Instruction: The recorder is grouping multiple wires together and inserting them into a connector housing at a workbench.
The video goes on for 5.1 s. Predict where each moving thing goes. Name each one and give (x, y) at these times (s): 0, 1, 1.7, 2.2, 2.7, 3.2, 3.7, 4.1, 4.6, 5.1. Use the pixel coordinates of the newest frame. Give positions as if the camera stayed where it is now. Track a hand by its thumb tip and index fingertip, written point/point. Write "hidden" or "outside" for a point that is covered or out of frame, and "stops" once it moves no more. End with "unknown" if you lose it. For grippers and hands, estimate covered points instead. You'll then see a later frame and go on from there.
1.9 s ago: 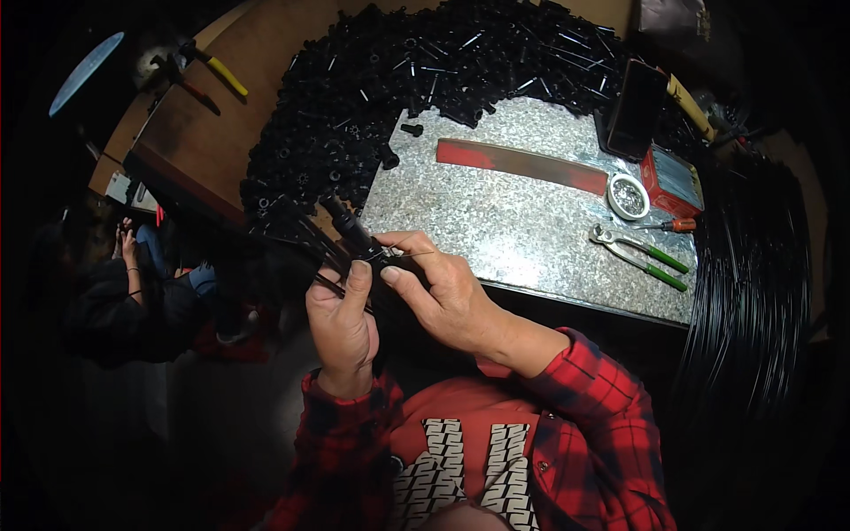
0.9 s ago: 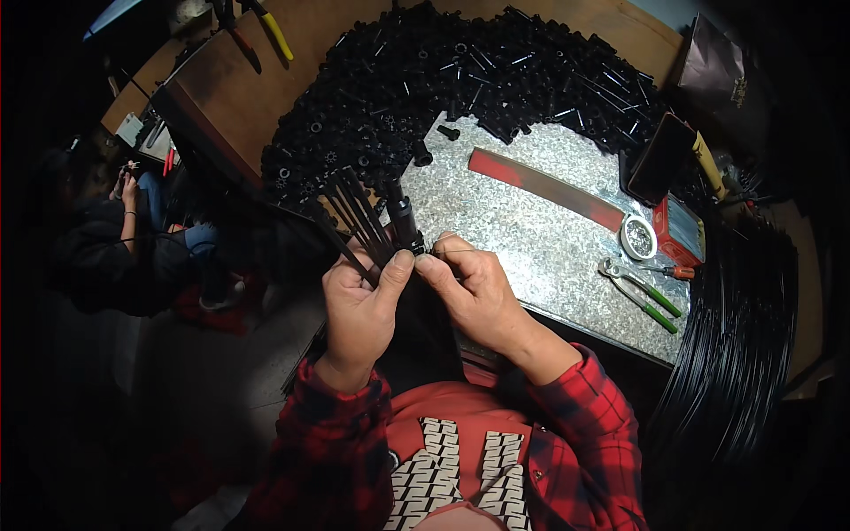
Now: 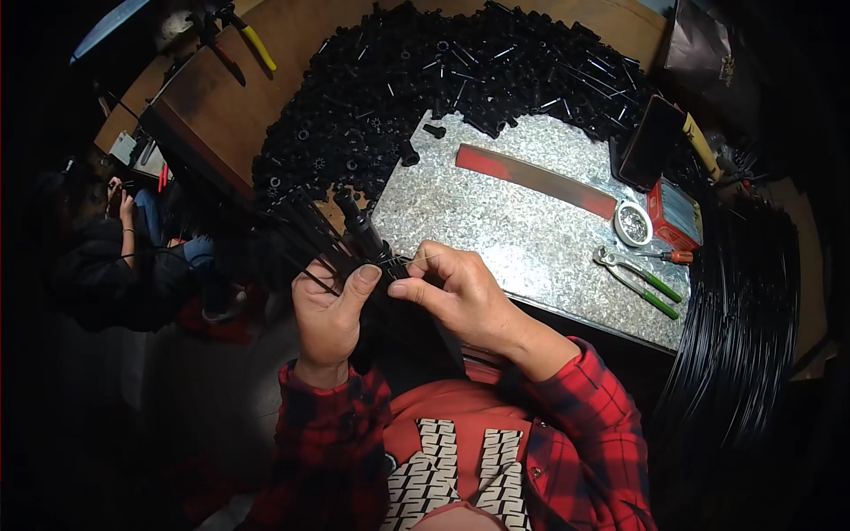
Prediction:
bundle of black rods with cylindrical connector: (368, 255) (369, 258) (332, 252) (332, 259) (341, 264) (366, 288) (397, 314) (404, 325) (433, 299) (444, 304)
green-handled end-cutting pliers: (635, 279) (635, 279) (635, 279) (635, 279) (635, 279) (628, 274) (616, 275) (617, 270) (604, 294) (561, 336)
left hand: (370, 267)/(366, 240) (369, 265)/(370, 237) (358, 254)/(340, 225) (368, 261)/(350, 246) (382, 271)/(365, 250) (414, 304)/(406, 282) (455, 321)/(431, 316) (462, 341)/(435, 325) (486, 355)/(456, 273) (476, 362)/(477, 290)
right hand: (395, 288)/(421, 285) (391, 288)/(412, 294) (369, 273)/(381, 273) (372, 280)/(385, 281) (380, 293)/(398, 275) (622, 283)/(635, 270) (618, 290)/(629, 284) (619, 289)/(630, 287) (598, 288)/(621, 273) (573, 349)/(580, 346)

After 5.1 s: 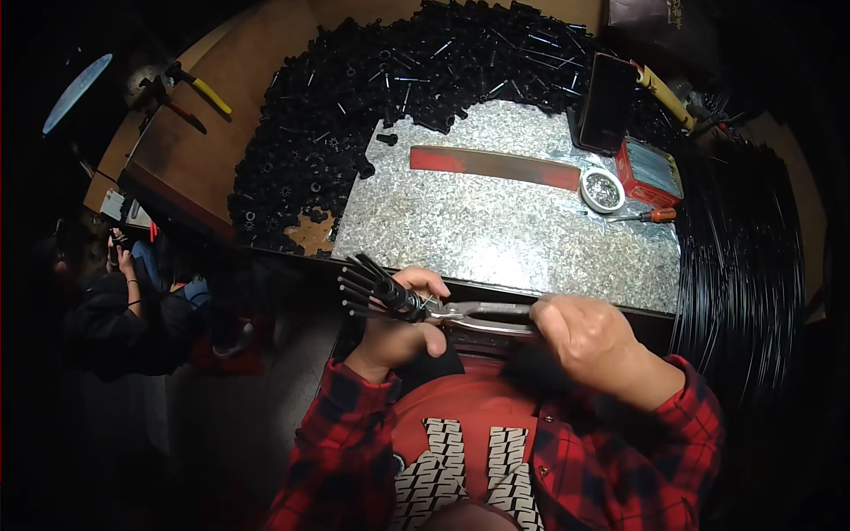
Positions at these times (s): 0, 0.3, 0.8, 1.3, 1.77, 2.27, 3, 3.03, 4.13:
bundle of black rods with cylindrical connector: (402, 304) (417, 319) (418, 306) (421, 300) (403, 300) (401, 288) (426, 295) (430, 296) (376, 291)
green-handled end-cutting pliers: (518, 319) (511, 368) (491, 366) (494, 365) (498, 355) (499, 327) (531, 318) (531, 318) (559, 269)
left hand: (437, 356)/(439, 286) (447, 376)/(457, 315) (437, 367)/(450, 306) (459, 351)/(454, 310) (429, 353)/(438, 272) (442, 337)/(426, 263) (465, 353)/(432, 283) (471, 350)/(434, 285) (397, 332)/(403, 298)
right hand: (546, 330)/(552, 326) (526, 420)/(524, 398) (516, 394)/(518, 403) (528, 379)/(529, 391) (527, 377)/(506, 362) (509, 348)/(537, 339) (572, 318)/(591, 311) (573, 318)/(590, 312) (578, 306)/(598, 299)

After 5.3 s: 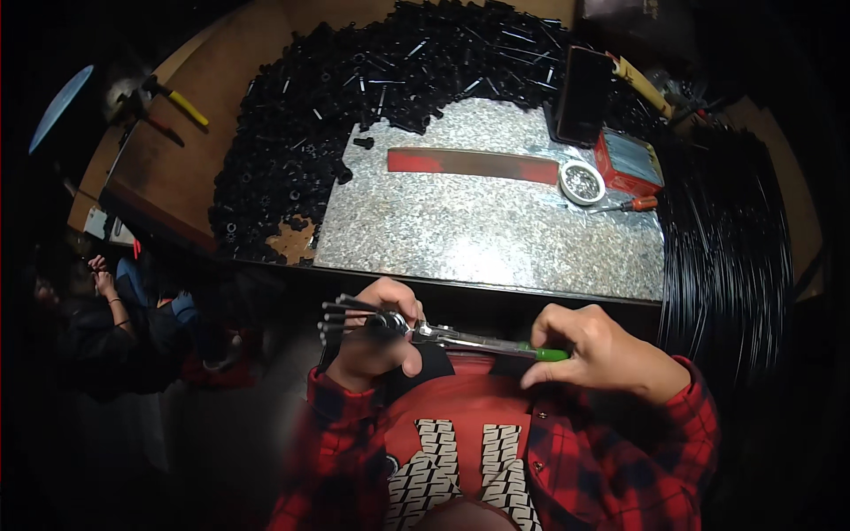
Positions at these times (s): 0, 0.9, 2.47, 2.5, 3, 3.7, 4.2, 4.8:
bundle of black rods with cylindrical connector: (386, 328) (401, 316) (399, 290) (399, 289) (397, 304) (411, 304) (414, 308) (435, 326)
green-handled end-cutting pliers: (505, 348) (504, 361) (512, 300) (518, 291) (565, 165) (552, 167) (568, 151) (517, 265)
left hand: (412, 371)/(405, 309) (424, 374)/(445, 311) (445, 329)/(436, 272) (446, 328)/(435, 269) (451, 335)/(425, 261) (462, 340)/(435, 263) (468, 342)/(442, 266) (480, 364)/(467, 290)
right hand: (527, 377)/(548, 350) (530, 409)/(539, 382) (507, 331)/(530, 310) (521, 315)/(537, 299) (587, 184)/(595, 183) (578, 185)/(585, 179) (581, 179)/(587, 179) (475, 297)/(473, 300)

